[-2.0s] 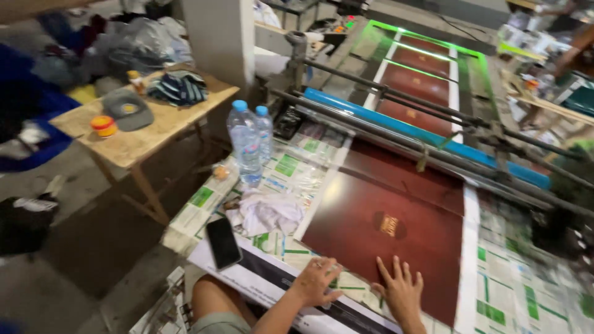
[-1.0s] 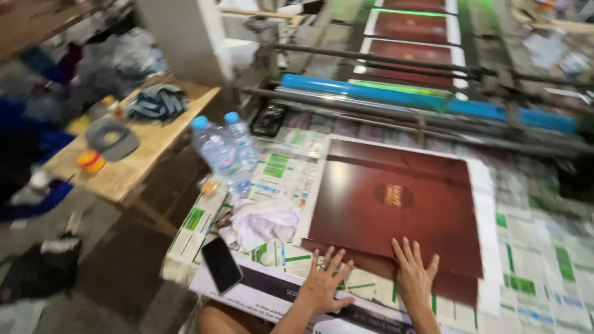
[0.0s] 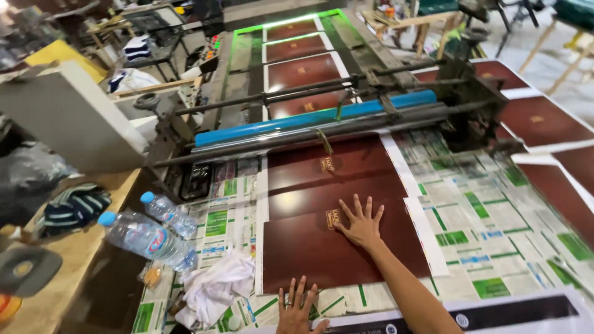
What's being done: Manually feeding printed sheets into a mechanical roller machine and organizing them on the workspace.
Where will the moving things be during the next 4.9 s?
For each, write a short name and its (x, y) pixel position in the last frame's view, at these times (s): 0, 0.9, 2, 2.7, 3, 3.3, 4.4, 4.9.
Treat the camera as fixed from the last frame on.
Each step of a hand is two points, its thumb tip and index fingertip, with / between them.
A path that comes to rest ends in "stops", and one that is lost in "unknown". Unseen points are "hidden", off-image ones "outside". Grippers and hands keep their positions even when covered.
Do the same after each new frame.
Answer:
maroon printed sheet: (334, 227) (303, 264) (294, 195) (242, 128) stops
maroon printed sheet: hidden hidden (278, 261) (278, 261) (271, 257) (260, 291) outside (206, 268)
right hand: (335, 226)/(342, 201) (356, 274)/(347, 255) (340, 243)/(343, 215) (333, 225)/(338, 198) (328, 233)/(333, 203) (352, 290)/(346, 252) (352, 254)/(348, 236) (361, 246)/(357, 238)

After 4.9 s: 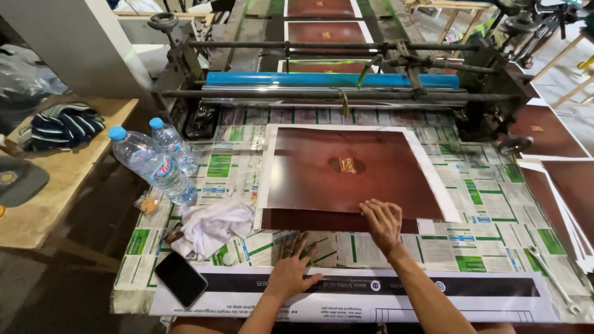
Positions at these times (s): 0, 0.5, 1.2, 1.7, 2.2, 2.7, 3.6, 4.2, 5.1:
maroon printed sheet: (347, 165) (329, 135) (332, 10) stops
maroon printed sheet: (320, 221) (320, 221) (320, 221) (330, 175) (335, 173) (326, 159) (331, 51) stops
maroon printed sheet: hidden hidden hidden hidden (317, 223) (317, 223) (317, 223) (337, 179) (354, 158)
left hand: (321, 275)/(315, 244) (323, 274)/(315, 242) (322, 274)/(315, 240) (321, 276)/(314, 244) (318, 264)/(304, 232) (318, 262)/(304, 229) (322, 263)/(308, 231) (319, 264)/(308, 236) (314, 259)/(300, 229)
right hand: (363, 213)/(360, 205) (340, 221)/(347, 196) (342, 183)/(347, 158) (339, 237)/(341, 205) (354, 217)/(357, 198) (337, 233)/(343, 207) (340, 189)/(345, 165) (343, 238)/(341, 212) (338, 236)/(348, 210)

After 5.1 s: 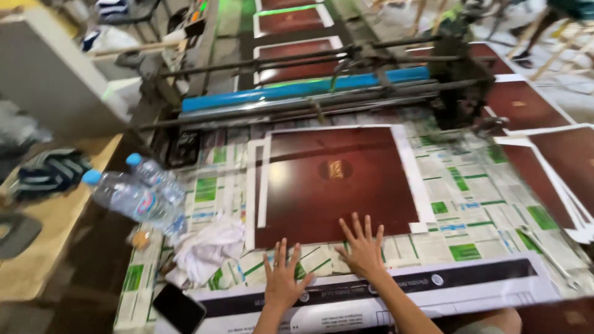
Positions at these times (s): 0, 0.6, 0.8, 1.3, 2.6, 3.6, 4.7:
maroon printed sheet: (335, 170) (303, 126) (269, 36) stops
maroon printed sheet: (325, 236) (325, 236) (325, 236) (321, 193) (289, 150) (269, 67) (269, 67)
maroon printed sheet: hidden hidden hidden hidden (289, 193) (289, 193) (310, 187)
left hand: (313, 276)/(295, 247) (316, 276)/(298, 245) (315, 276)/(297, 245) (312, 276)/(297, 247) (315, 275)/(298, 246) (313, 277)/(298, 246) (306, 262)/(292, 241)
right hand: (335, 249)/(341, 221) (330, 217)/(334, 189) (328, 209)/(332, 182) (332, 248)/(335, 216) (334, 227)/(341, 201) (326, 197)/(336, 171) (337, 247)/(342, 222)

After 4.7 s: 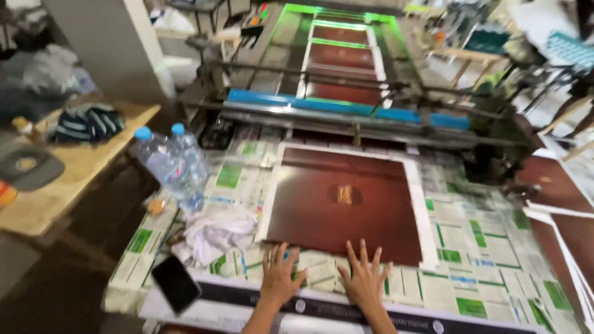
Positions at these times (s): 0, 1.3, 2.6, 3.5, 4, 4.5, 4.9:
maroon printed sheet: (345, 195) (333, 75) stops
maroon printed sheet: hidden (336, 228) (340, 195) (337, 153) (329, 81) stops
maroon printed sheet: hidden hidden hidden (333, 193) (333, 193) (345, 214) (341, 221)
right hand: (335, 261)/(345, 238) (334, 217)/(345, 194) (339, 255)/(342, 234) (332, 231)/(342, 206) (331, 208)/(342, 184) (330, 267)/(342, 232) (340, 284)/(343, 248)

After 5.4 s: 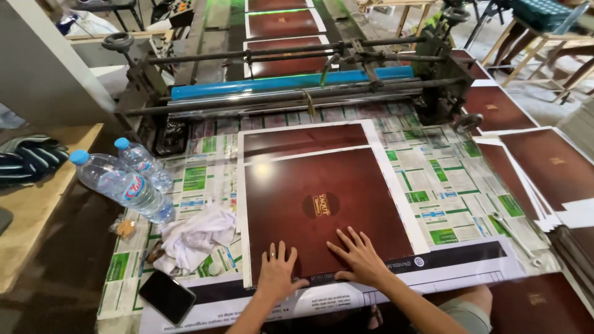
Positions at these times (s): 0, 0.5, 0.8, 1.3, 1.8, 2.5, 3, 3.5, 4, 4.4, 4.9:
maroon printed sheet: (321, 205) (315, 172) (312, 148) (291, 62) stops
maroon printed sheet: (304, 141) (304, 141) (304, 141) (304, 141) (311, 165) (317, 157) (306, 133) (299, 116) stops
maroon printed sheet: hidden hidden hidden hidden hidden (315, 204) (315, 204) (315, 204) (311, 170) (309, 168) (305, 155)
left hand: (306, 282)/(292, 248) (297, 250)/(291, 237) (298, 230)/(287, 207) (300, 230)/(288, 207) (294, 231)/(285, 210) (297, 240)/(287, 222) (298, 238)/(288, 219) (299, 238)/(287, 218) (301, 240)/(287, 219) (304, 242)/(290, 227) (300, 242)/(284, 217)
right hand: (336, 276)/(329, 241) (346, 218)/(335, 205) (333, 205)/(332, 186) (327, 188)/(330, 163) (317, 207)/(323, 176) (328, 215)/(328, 198) (322, 213)/(327, 187) (318, 193)/(323, 168) (313, 202)/(318, 174) (335, 220)/(331, 197) (339, 209)/(334, 192)

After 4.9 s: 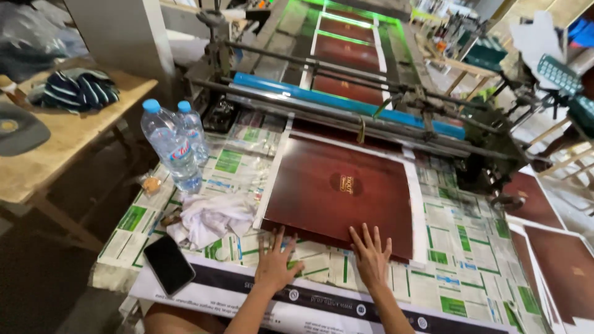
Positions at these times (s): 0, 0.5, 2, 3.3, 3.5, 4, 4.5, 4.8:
maroon printed sheet: (346, 184) (352, 171) (375, 83) stops
maroon printed sheet: (329, 240) (329, 240) (344, 197) (343, 190) (350, 181) (353, 163) (356, 154) (356, 154)
right hand: (351, 245)/(352, 228) (345, 238)/(353, 218) (336, 257)/(348, 233) (334, 267)/(345, 245) (335, 258)/(349, 235) (335, 238)/(348, 216) (336, 224)/(349, 202) (335, 227)/(349, 206)

